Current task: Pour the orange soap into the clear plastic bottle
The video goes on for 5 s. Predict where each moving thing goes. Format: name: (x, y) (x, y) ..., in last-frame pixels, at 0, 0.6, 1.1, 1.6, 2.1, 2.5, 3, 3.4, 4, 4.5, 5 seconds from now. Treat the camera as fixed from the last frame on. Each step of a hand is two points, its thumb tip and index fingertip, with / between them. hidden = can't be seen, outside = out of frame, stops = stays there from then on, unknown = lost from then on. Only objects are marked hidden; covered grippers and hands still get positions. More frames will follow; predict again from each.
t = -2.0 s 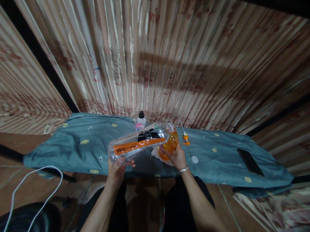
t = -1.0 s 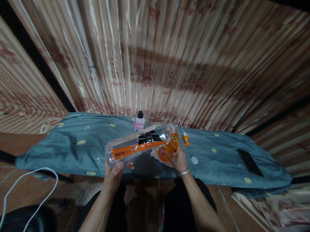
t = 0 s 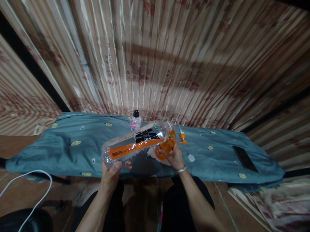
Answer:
left hand: (120, 160)/(122, 149) (120, 161)/(122, 148) (119, 161)/(122, 150) (120, 161)/(118, 142) (122, 161)/(115, 139) (121, 164)/(115, 142) (119, 165)/(110, 142) (120, 164)/(110, 140) (121, 166)/(106, 138) (118, 165)/(103, 139) (118, 166)/(103, 139)

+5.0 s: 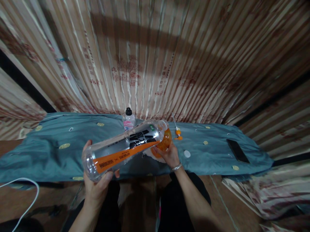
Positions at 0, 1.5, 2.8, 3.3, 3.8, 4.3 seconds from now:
left hand: (109, 170)/(91, 141) (113, 167)/(106, 158) (111, 169)/(106, 158) (111, 168)/(107, 159) (111, 169)/(106, 158) (114, 167)/(109, 158)

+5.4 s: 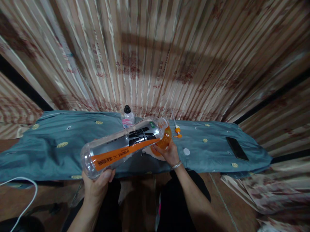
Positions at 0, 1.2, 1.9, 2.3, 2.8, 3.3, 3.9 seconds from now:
left hand: (111, 167)/(104, 147) (114, 163)/(103, 150) (112, 165)/(108, 156) (115, 163)/(110, 160) (112, 164)/(110, 157) (115, 163)/(113, 155) (116, 163)/(113, 156)

